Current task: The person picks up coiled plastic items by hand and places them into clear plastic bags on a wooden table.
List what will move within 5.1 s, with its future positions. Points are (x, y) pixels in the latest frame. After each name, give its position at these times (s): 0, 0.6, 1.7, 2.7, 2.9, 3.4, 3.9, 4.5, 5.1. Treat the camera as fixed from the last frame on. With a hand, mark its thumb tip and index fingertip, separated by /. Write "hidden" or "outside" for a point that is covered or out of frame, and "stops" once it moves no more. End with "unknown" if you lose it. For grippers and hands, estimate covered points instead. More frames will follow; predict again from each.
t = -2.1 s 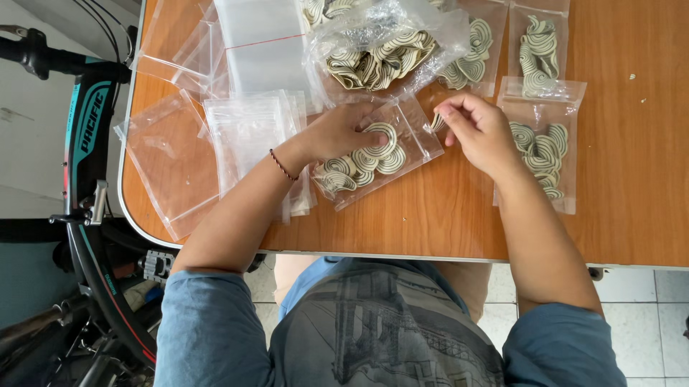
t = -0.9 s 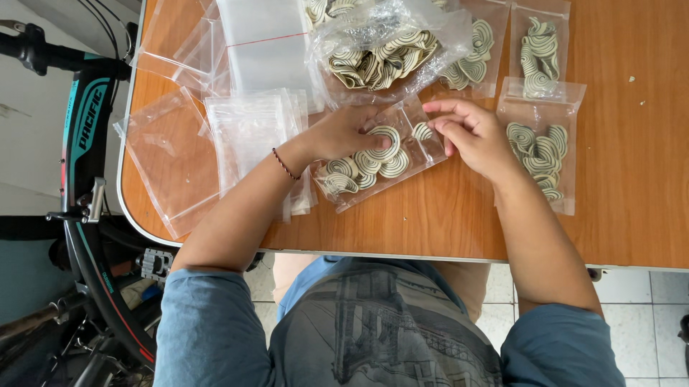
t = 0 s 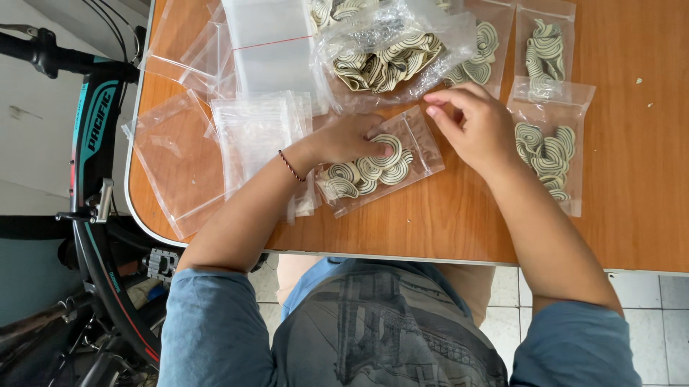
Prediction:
oval striped coil: hidden hidden (439, 125) (415, 145) (414, 143) (408, 140) (406, 147) (409, 142) (409, 159)
left hand: (391, 152)/(380, 142) (391, 151)/(364, 141) (388, 149)/(375, 138) (388, 153)/(381, 143) (387, 152)/(380, 143) (390, 154)/(378, 144) (393, 134)/(398, 139) (396, 174)/(397, 126) (403, 180)/(410, 141)
right hand: (432, 108)/(430, 98) (403, 63)/(392, 72) (454, 113)/(453, 104) (421, 141)/(429, 129) (420, 139)/(429, 131) (420, 141)/(422, 131) (417, 147)/(415, 131) (426, 143)/(420, 131) (421, 154)/(413, 150)

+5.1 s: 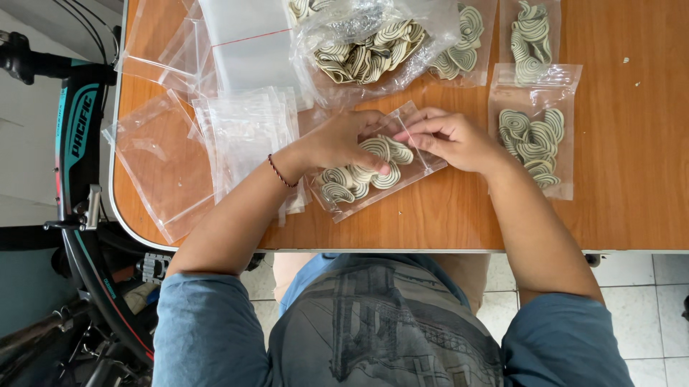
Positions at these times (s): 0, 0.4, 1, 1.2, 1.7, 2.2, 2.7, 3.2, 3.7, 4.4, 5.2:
clear zip pouch with coils: (377, 161) (375, 153) (370, 153) (374, 162) (373, 163) (376, 163) (380, 163) (382, 157) (382, 177) stops
oval striped coil: (397, 151) (393, 138) (390, 134) (389, 140) (386, 139) (390, 139) (393, 138) (391, 132) (392, 151) stops
left hand: (391, 172)/(398, 132) (393, 149)/(393, 123) (387, 116)/(384, 115) (385, 124)/(382, 124) (380, 123)/(381, 118) (377, 120)/(375, 124) (377, 119)/(380, 123) (374, 116)/(376, 119) (389, 137)/(386, 138) (386, 136)/(387, 134) (393, 135)/(388, 136)
right hand: (409, 145)/(401, 140) (422, 116)/(405, 122) (413, 124)/(410, 112) (410, 129)/(412, 96) (413, 134)/(411, 130) (416, 133)/(415, 133) (419, 133)/(421, 132) (419, 120)/(417, 122) (404, 139)/(403, 138) stops

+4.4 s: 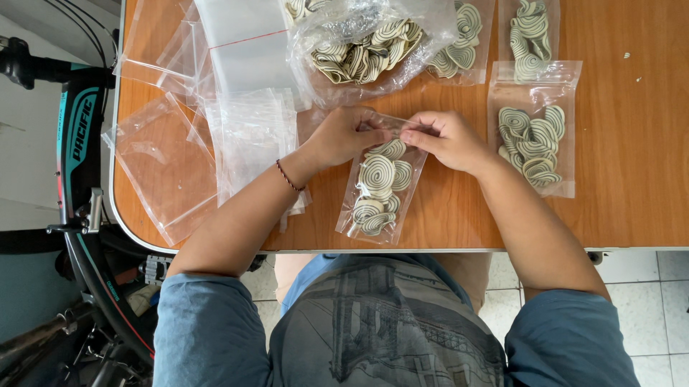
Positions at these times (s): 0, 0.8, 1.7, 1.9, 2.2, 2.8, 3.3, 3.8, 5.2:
clear zip pouch with coils: (381, 177) (378, 176) (384, 170) (382, 173) (386, 171) (396, 168) (397, 164) (393, 173) (395, 174)
oval striped coil: (390, 149) (387, 149) (389, 142) (388, 145) (391, 142) (397, 137) (398, 133) (396, 147) (395, 145)
left hand: (384, 135)/(385, 133) (391, 134)/(386, 135) (389, 124)/(387, 126) (391, 126)/(387, 128) (393, 126)/(392, 126) (388, 122)/(386, 127) (385, 119)/(385, 121) (392, 131)/(391, 132) (393, 125)/(396, 126)
right hand: (403, 135)/(399, 135) (403, 136)/(399, 133) (404, 127)/(409, 131) (403, 129)/(407, 133) (401, 129)/(407, 134) (407, 117)/(413, 123) (416, 114)/(417, 121) (402, 130)/(401, 128) (406, 128)/(404, 125)

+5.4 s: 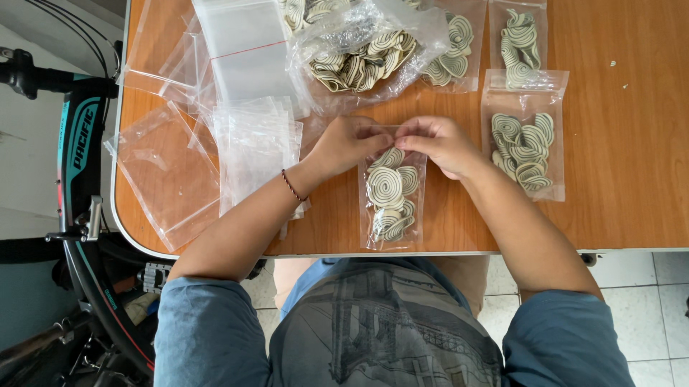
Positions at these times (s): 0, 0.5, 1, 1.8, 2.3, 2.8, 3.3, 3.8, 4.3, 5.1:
clear zip pouch with coils: (392, 186) (390, 193) (387, 177) (374, 176) (372, 171) (382, 155) (469, 90) (488, 34) stops
oval striped coil: (390, 158) (390, 167) (392, 152) (386, 157) (384, 154) (385, 132) (467, 59) hidden hidden hidden
left hand: (392, 143)/(392, 139) (394, 157)/(398, 118) (382, 132)/(386, 102) (385, 131)/(387, 101) (388, 130)/(385, 96) (363, 105)/(372, 84) (385, 123)/(384, 86) (393, 142)/(394, 109) (386, 143)/(391, 110) (270, 142)/(278, 125)
right hand: (397, 142)/(396, 134) (397, 151)/(395, 131) (405, 139)/(401, 139) (404, 148)/(398, 147) (400, 146)/(396, 141) (407, 152)/(400, 140) (492, 108)/(494, 131) (530, 56)/(533, 48) (461, 93)/(461, 75) (379, 145)/(374, 136)

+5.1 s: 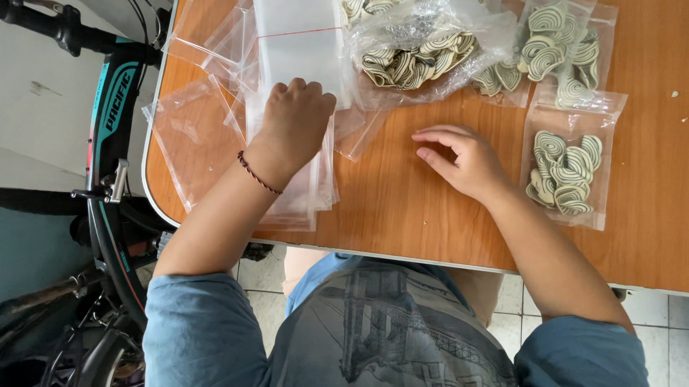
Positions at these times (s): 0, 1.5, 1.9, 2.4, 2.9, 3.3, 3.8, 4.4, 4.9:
empty clear zip pouch: (296, 172) (401, 197) (412, 173) (420, 174) (427, 176) (424, 173) (410, 163) (397, 170) (399, 172)
left hand: (306, 132)/(318, 115) (431, 298)/(428, 236) (433, 168)/(436, 149) (414, 123)/(404, 123) (396, 112)/(382, 123) (419, 141)/(404, 77) (410, 136)/(419, 89) (412, 134)/(417, 113) (411, 134)/(422, 114)
right hand: (420, 150)/(415, 139) (423, 150)/(424, 148) (441, 127)/(440, 121) (439, 128)/(441, 115) (449, 122)/(444, 115) (459, 122)/(452, 106) (454, 125)/(442, 114) (438, 144)/(430, 142) (436, 142)/(429, 142)

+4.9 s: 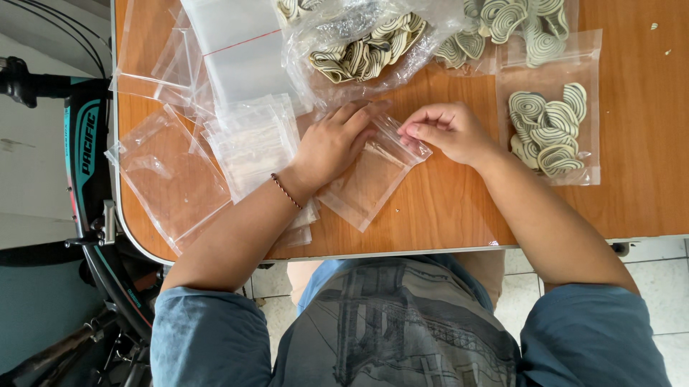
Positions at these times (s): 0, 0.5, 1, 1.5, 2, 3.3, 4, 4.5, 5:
empty clear zip pouch: (372, 170) (372, 171) (372, 173) (371, 178) (378, 181) (408, 102) (420, 88) (409, 93) (387, 109)
left hand: (377, 129)/(384, 106) (375, 132)/(389, 107) (376, 136)/(388, 102) (378, 134)/(389, 103) (383, 135)/(394, 109) (361, 115)/(369, 103) (343, 104)/(347, 91) (370, 131)/(371, 119) (387, 146)/(387, 132)
right hand: (404, 132)/(398, 133) (409, 132)/(404, 120) (408, 138)/(408, 126) (403, 141)/(408, 133) (408, 137)/(408, 130) (450, 96)/(469, 97) (475, 82)/(483, 82) (439, 89)/(447, 93) (390, 145)/(394, 129)

